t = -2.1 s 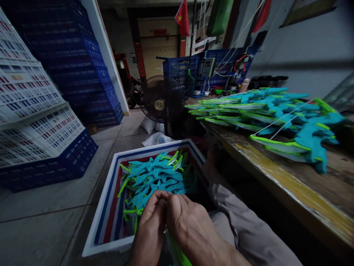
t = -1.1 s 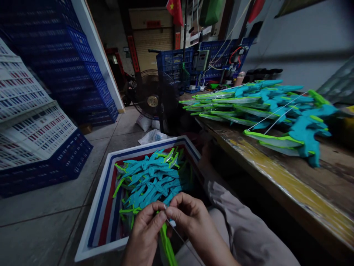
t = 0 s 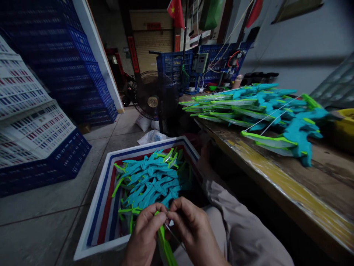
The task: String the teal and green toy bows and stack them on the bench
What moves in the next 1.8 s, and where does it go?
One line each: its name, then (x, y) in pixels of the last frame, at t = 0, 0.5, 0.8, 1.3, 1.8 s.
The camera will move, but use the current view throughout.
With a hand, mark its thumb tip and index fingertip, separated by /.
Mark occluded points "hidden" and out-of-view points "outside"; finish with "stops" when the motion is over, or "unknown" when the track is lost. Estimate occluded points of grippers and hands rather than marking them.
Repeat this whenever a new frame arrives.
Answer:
teal and green toy bow: (166, 250) (163, 256) (160, 259) (164, 248) (167, 239)
white bowstring: (175, 236) (170, 243) (167, 248) hidden hidden
right hand: (169, 209)/(173, 222) (168, 219)/(168, 229) (171, 219)/(169, 225) (164, 226)/(173, 229) (171, 239)/(186, 243)

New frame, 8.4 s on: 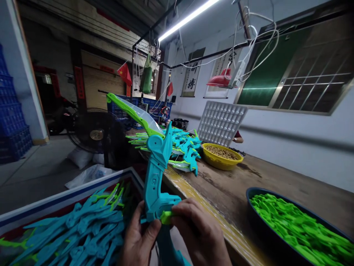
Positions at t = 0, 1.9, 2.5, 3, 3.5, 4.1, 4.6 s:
teal and green toy bow: (156, 199) hidden (168, 199) (163, 202) (163, 203) stops
small green plastic clip: hidden hidden (169, 204) (159, 204) (165, 206) (163, 207) (163, 209)
right hand: (174, 216)/(171, 216) (271, 201)/(275, 205) (176, 212)/(171, 213) (171, 216)/(162, 207) (172, 215)/(166, 210) (173, 217)/(165, 220) (174, 224)/(164, 225)

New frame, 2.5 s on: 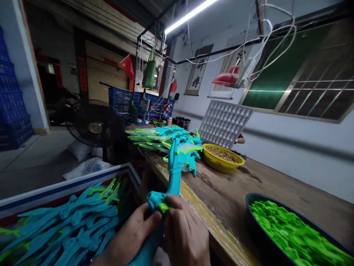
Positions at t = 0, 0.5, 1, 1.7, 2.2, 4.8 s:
teal and green toy bow: (163, 201) (157, 204) (157, 206) (154, 208) (155, 209) (145, 223)
small green plastic clip: (163, 208) (152, 207) (158, 211) (156, 212) (156, 213) (142, 236)
left hand: (162, 210)/(166, 206) (157, 215)/(163, 201) (151, 212)/(164, 212) (156, 217)/(165, 208) (159, 220)/(165, 216) (143, 243)/(142, 238)
right hand: (170, 218)/(164, 218) (164, 222)/(155, 212) (165, 221)/(158, 215) (166, 224)/(157, 227) (166, 232)/(155, 232) (151, 242)/(148, 239)

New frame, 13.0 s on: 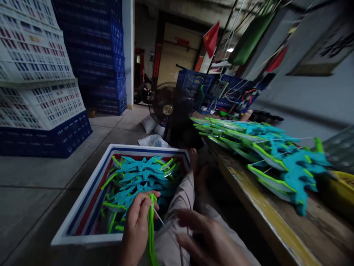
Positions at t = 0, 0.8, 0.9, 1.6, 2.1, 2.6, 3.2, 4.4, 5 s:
teal and green toy bow: (152, 236) (137, 233) (134, 236) (135, 235) (140, 237) (149, 231) (158, 237) (167, 239) (167, 242)
white bowstring: (159, 216) (135, 218) (132, 220) (134, 218) hidden hidden hidden (172, 216) (171, 218)
left hand: (149, 196)/(151, 204) (126, 201)/(128, 213) (123, 204)/(125, 215) (127, 203)/(130, 214) (140, 198)/(143, 203) (148, 198)/(151, 200) (161, 207)/(161, 214) (171, 211)/(164, 215) (170, 217)/(166, 220)
right hand: (165, 214)/(173, 214) (139, 211)/(140, 220) (134, 214)/(135, 214) (141, 211)/(136, 224) (147, 215)/(136, 214) (163, 193)/(154, 197) (167, 209)/(165, 218) (174, 215)/(173, 219) (176, 218)/(175, 223)

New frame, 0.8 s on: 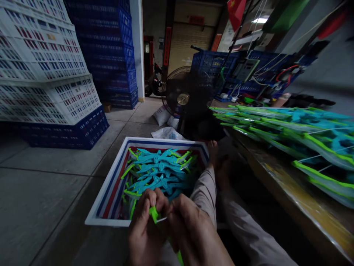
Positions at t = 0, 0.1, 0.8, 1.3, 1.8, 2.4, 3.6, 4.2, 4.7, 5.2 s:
teal and green toy bow: (166, 236) (163, 240) (163, 237) (167, 239) (174, 231) (186, 239) (197, 243) (197, 246) (199, 251) (200, 256)
white bowstring: (162, 219) (159, 221) (160, 218) hidden hidden hidden (200, 216) (199, 219) stops
left hand: (149, 199)/(152, 211) (147, 202)/(150, 214) (151, 200)/(154, 212) (163, 195)/(166, 200) (171, 195)/(173, 197) (187, 206)/(185, 212) (199, 212)/(190, 214) (198, 219)/(192, 220) (200, 219)/(193, 222) (198, 218)/(195, 226)
right hand: (167, 213)/(167, 221) (162, 216)/(161, 215) (167, 210)/(163, 225) (172, 214)/(160, 211) (188, 191)/(179, 195) (193, 209)/(192, 219) (203, 216)/(200, 220) (205, 220)/(205, 226) (205, 222)/(205, 226) (205, 221)/(207, 229)

